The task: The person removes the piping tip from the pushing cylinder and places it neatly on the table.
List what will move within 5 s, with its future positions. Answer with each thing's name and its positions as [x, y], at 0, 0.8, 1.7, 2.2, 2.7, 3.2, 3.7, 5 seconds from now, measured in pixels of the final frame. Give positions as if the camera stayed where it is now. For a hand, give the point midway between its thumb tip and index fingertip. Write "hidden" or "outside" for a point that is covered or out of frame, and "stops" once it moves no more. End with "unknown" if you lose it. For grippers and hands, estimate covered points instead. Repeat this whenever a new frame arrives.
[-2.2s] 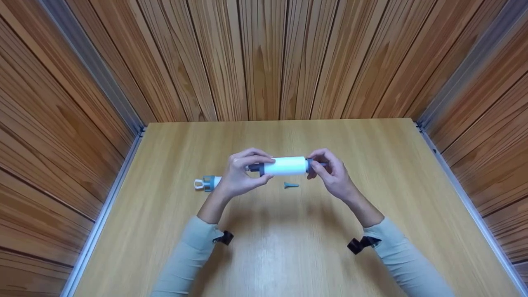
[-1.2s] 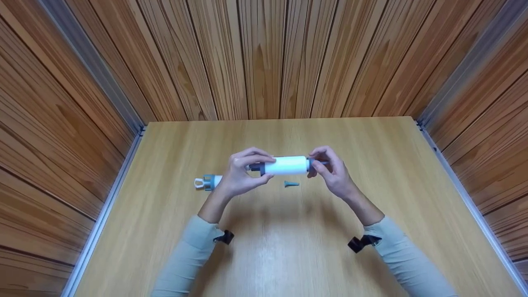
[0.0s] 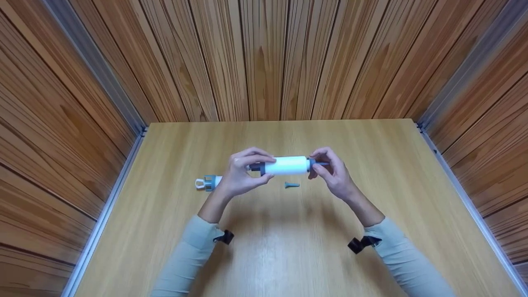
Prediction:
white piping cylinder with purple end cap: [281, 166] [282, 165] [277, 166] [270, 166] [263, 168] [251, 173] [234, 174] [228, 194]
left hand: [278, 169] [279, 169] [274, 169] [266, 169] [260, 171] [249, 175] [231, 176] [226, 196]
right hand: [316, 162] [316, 164] [321, 166] [323, 166] stops

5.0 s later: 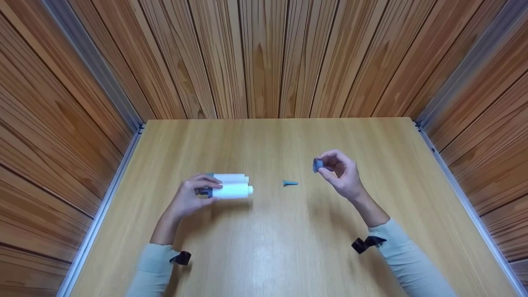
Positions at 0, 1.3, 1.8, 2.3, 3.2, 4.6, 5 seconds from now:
white piping cylinder with purple end cap: [226, 191] [227, 200] [226, 201] stops
left hand: [224, 194] [228, 202] [226, 201] [225, 201] [225, 202] [229, 178] [236, 176]

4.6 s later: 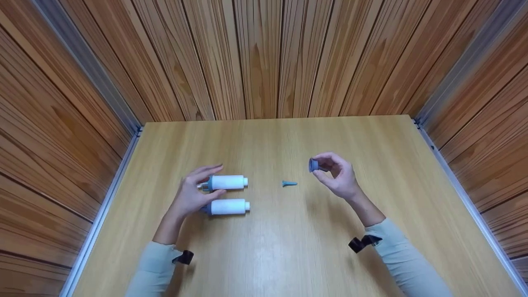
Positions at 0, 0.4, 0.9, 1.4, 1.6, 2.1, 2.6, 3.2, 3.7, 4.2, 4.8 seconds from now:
purple coupler ring: [314, 165] [311, 165] [305, 166] [301, 168] [298, 168] [292, 168] [288, 169] [285, 171] [285, 170] [279, 168] [281, 168]
purple piping tip: [323, 168] [321, 168] [315, 169] [311, 170] [308, 170] [302, 171] [297, 172] [294, 174] [294, 173] [287, 169] [288, 170]
left hand: [228, 180] [234, 177] [245, 172] [257, 170] [263, 169] [275, 167] [282, 169] stops
right hand: [318, 166] [315, 167] [309, 168] [304, 170] [302, 170] [295, 170] [292, 171] [289, 173] [291, 172] [296, 172] [296, 173]

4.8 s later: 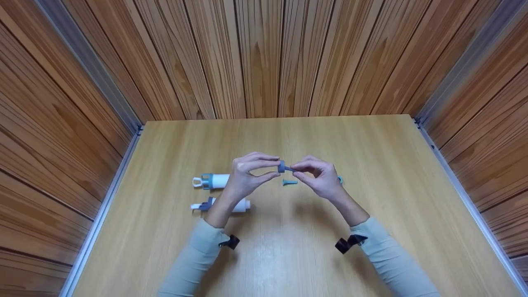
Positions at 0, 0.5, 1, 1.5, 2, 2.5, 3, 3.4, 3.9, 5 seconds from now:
purple coupler ring: [281, 167] [282, 168] [284, 169] [284, 169] [283, 167] [287, 167] [289, 168] [289, 168] [291, 166] [299, 166]

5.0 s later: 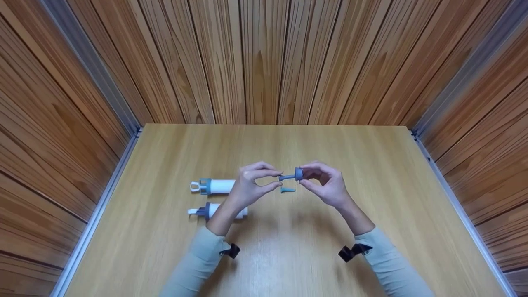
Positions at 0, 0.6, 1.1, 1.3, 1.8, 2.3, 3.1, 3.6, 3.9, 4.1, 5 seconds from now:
purple coupler ring: [299, 174] [318, 175] [332, 175] [339, 175] [340, 179] [337, 190] [338, 201] [338, 206] stops
purple piping tip: [287, 177] [284, 178] [290, 175] [295, 175] [300, 180] [298, 186] [293, 203] [291, 209] stops
left hand: [285, 179] [282, 179] [288, 178] [292, 178] [298, 182] [296, 188] [292, 203] [290, 209] stops
right hand: [305, 177] [323, 177] [338, 178] [345, 178] [347, 182] [344, 193] [344, 203] stops

